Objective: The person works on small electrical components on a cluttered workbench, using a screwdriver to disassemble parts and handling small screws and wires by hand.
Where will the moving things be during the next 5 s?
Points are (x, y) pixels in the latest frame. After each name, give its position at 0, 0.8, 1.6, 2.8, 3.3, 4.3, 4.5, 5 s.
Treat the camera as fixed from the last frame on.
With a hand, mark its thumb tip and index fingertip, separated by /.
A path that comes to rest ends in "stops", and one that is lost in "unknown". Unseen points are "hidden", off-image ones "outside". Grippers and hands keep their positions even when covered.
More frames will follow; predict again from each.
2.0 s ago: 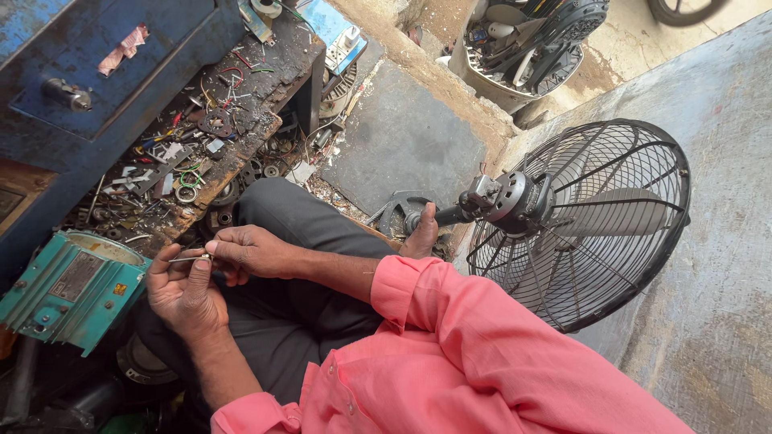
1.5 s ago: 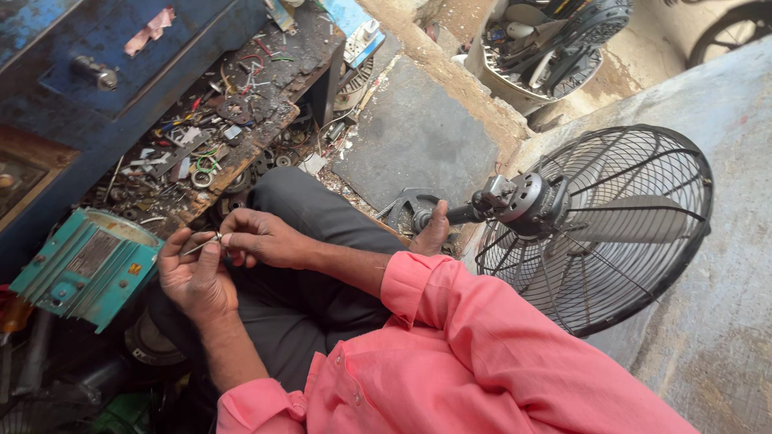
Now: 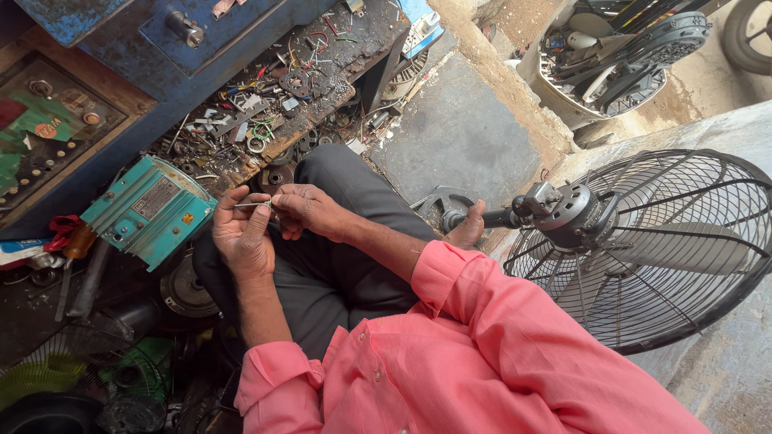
thin metal pin with small end fitting: (253, 204) (258, 204) (252, 207) (251, 210) (238, 206) (275, 251) (283, 309) (280, 345)
left hand: (265, 207)/(244, 189) (270, 208)/(243, 189) (262, 211)/(238, 193) (260, 212)/(234, 191) (238, 211)/(226, 197) (265, 261)/(260, 251) (272, 317)/(267, 321) (267, 356)/(263, 362)
right hand: (276, 195)/(278, 212) (279, 198)/(279, 209) (276, 200)/(275, 209) (273, 195)/(272, 205) (258, 201)/(253, 200) (291, 243)/(286, 236) (302, 296)/(294, 291) (299, 335)/(292, 329)

